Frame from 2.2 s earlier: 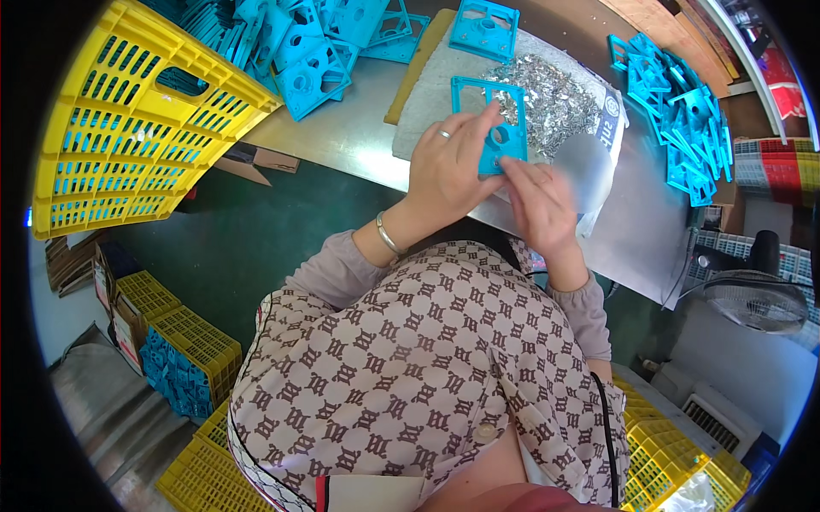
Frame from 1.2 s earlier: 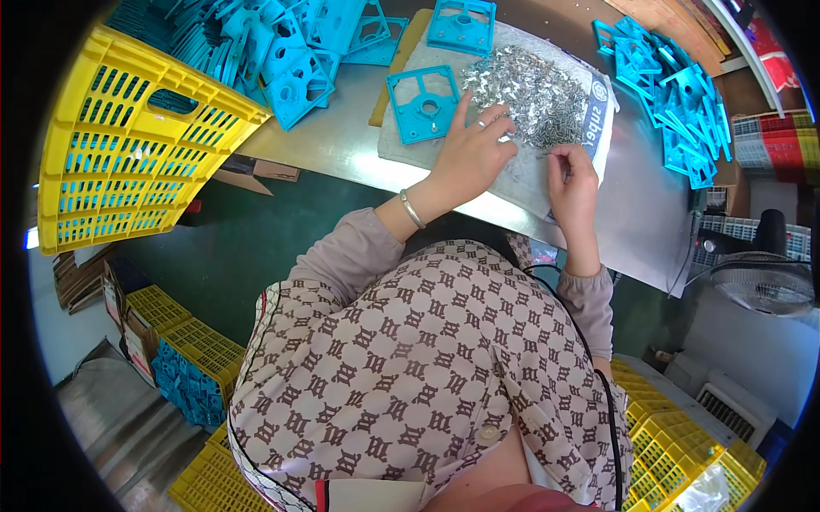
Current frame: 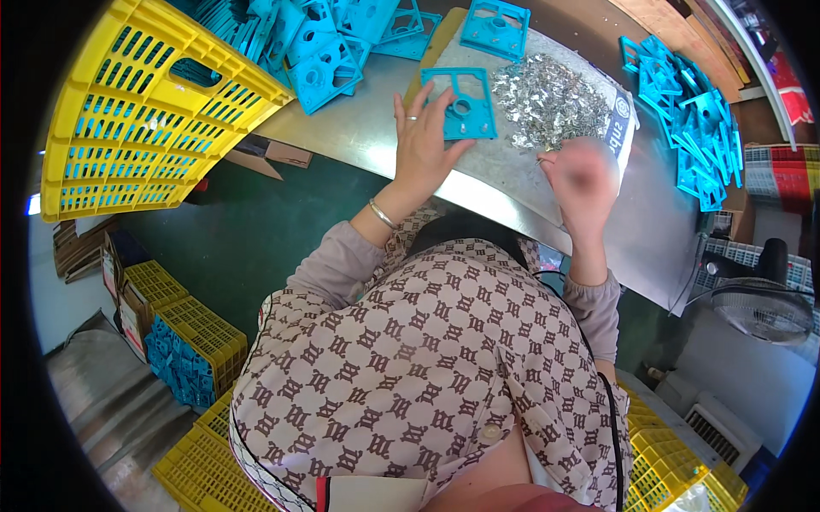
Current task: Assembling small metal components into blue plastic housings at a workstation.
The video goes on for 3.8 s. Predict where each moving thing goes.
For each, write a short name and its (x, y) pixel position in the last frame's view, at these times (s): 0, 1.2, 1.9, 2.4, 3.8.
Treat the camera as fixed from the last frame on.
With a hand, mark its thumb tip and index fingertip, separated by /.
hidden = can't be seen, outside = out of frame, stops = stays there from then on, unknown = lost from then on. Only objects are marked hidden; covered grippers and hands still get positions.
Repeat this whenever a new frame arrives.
blue plastic housing: (459, 104) (505, 32) (497, 18) stops
blue plastic housing: (365, 14) (365, 14) (365, 14) outside (465, 101)
left hand: (468, 142)/(452, 90) (504, 67)/(491, 8) (485, 34)/outside (354, 2)/outside (493, 155)/(502, 149)
right hand: (542, 163)/(562, 143) (549, 169)/(558, 142) (556, 169)/(564, 147) (564, 166)/(572, 143) (577, 164)/(580, 165)

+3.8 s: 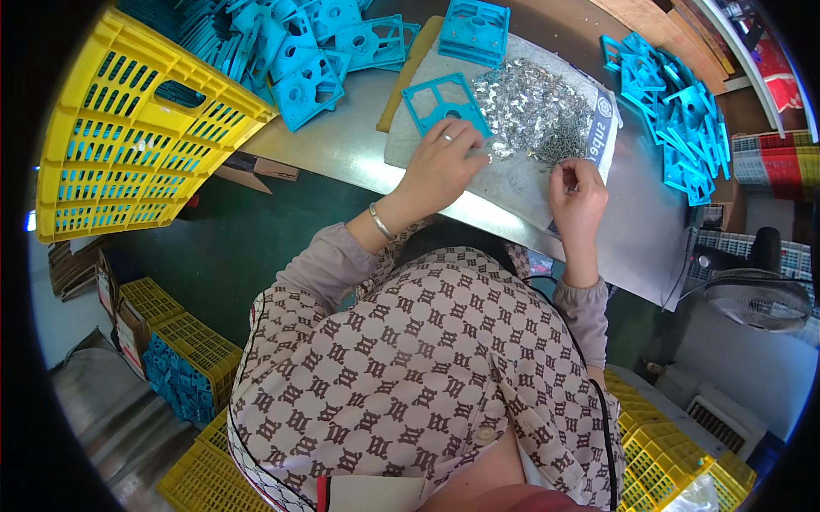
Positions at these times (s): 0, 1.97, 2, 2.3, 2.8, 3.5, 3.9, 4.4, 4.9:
blue plastic housing: (446, 110) (445, 113) (445, 113) (445, 113) (470, 124) (438, 114) stops
small metal component: (560, 164) (521, 166) (521, 166) (508, 161) (510, 150) hidden hidden hidden hidden
left hand: (476, 163)/(485, 156) (512, 170)/(515, 172) (512, 171)/(515, 172) (490, 162)/(483, 127) (491, 170)/(480, 119) (454, 150)/(438, 109) (488, 160)/(492, 156) (495, 159)/(493, 154) (505, 169)/(505, 166)
right hand: (561, 167)/(564, 168) (527, 174)/(548, 151) (526, 174)/(547, 151) (513, 170)/(531, 146) (516, 157)/(530, 148) (543, 174)/(543, 167) (546, 173)/(547, 170) (527, 168)/(532, 166) (523, 168)/(537, 149)

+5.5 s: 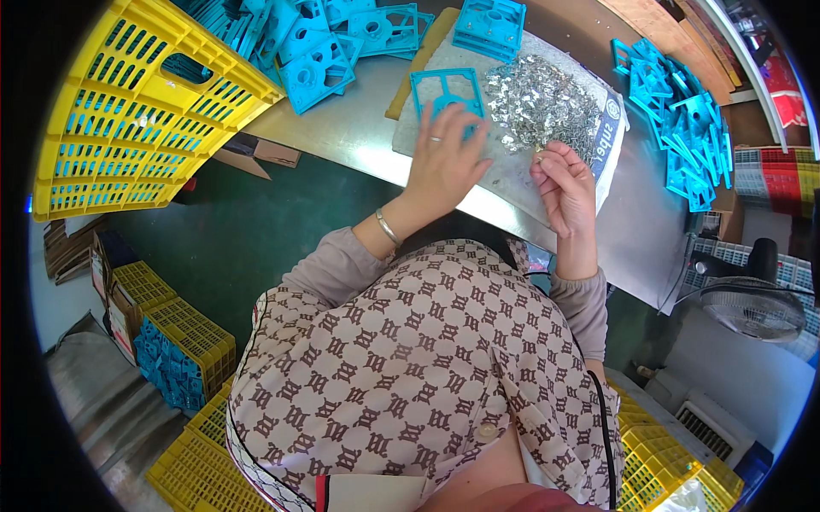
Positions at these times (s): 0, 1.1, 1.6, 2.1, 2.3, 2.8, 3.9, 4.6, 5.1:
blue plastic housing: (448, 105) (502, 137) (471, 113) (458, 105) (458, 105) (458, 105) (458, 105) (501, 130) (507, 135)
small metal component: (537, 156) (500, 163) hidden hidden hidden hidden hidden hidden hidden
small metal component: hidden hidden hidden hidden (553, 175) (536, 179) (520, 174) (501, 163) hidden
left hand: (489, 166)/(494, 137) (492, 186)/(504, 127) (472, 154)/(468, 110) (479, 176)/(486, 169) (489, 180)/(493, 178) (493, 182)/(498, 179) (513, 174)/(516, 174) (500, 169)/(505, 116) (504, 176)/(524, 118)
right hand: (544, 160)/(548, 144) (516, 194)/(509, 165) (568, 163)/(572, 152) (563, 170)/(566, 170) (555, 175)/(558, 176) (536, 182)/(540, 180) (525, 178)/(545, 166) (507, 167)/(525, 156) (501, 190)/(506, 174)

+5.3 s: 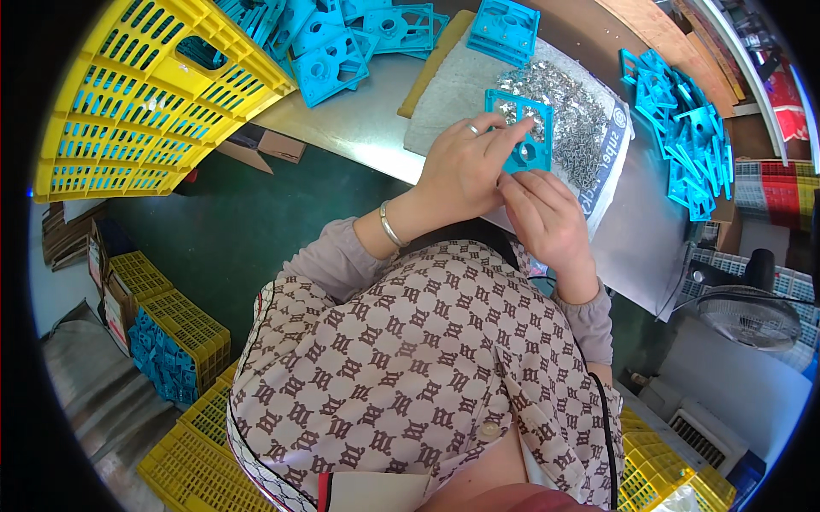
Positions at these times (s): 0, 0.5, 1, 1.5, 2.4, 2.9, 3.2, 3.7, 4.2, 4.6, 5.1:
blue plastic housing: (516, 136) (518, 19) (512, 20) stops
blue plastic housing: (398, 28) (398, 28) (398, 28) (398, 27) (450, 105) (447, 106) (447, 106) (447, 106) (460, 107) (495, 119) (462, 108)
small metal component: hidden hidden hidden hidden hidden (555, 158) (544, 154) (537, 163) (529, 155) (522, 159) hidden
left hand: (509, 172)/(533, 120) (517, 47)/outside (500, 36)/outside (377, 29)/(391, 18) (468, 111)/(452, 102) (505, 142)/(507, 140) (528, 159)/(533, 151) (529, 164)/(531, 145) (465, 144)/(463, 95) (501, 172)/(515, 110) (477, 149)/(476, 97)
right hand: (511, 201)/(508, 183) (547, 178)/(553, 157) (551, 176)/(557, 157) (573, 174)/(578, 156) (564, 166)/(568, 165) (557, 165)/(562, 157) (546, 161)/(567, 145) (539, 170)/(560, 147) (531, 161)/(553, 144) (526, 164)/(544, 154) (568, 167)/(574, 151)

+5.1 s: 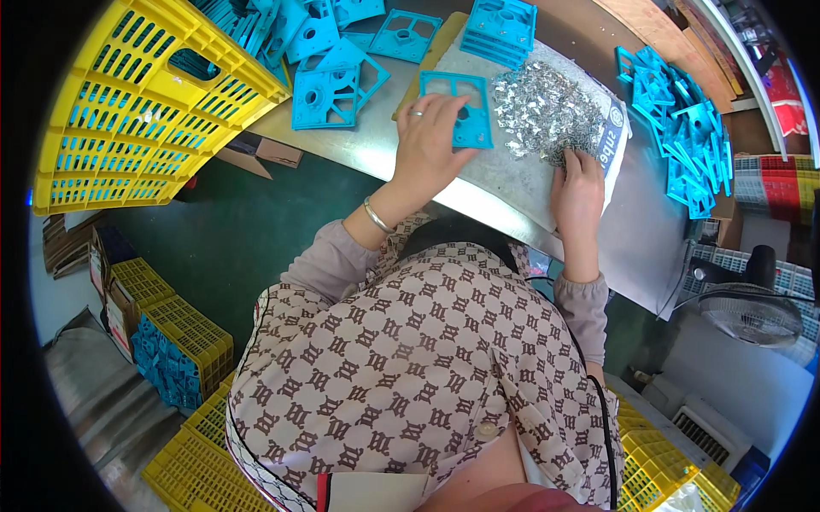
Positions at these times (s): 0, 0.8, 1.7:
small metal component: hidden (563, 165) (539, 161)
left hand: (472, 151)/(469, 99) (489, 154)/(495, 149) (528, 167)/(527, 164)
right hand: (564, 167)/(570, 150) (567, 170)/(568, 165) (544, 169)/(563, 158)

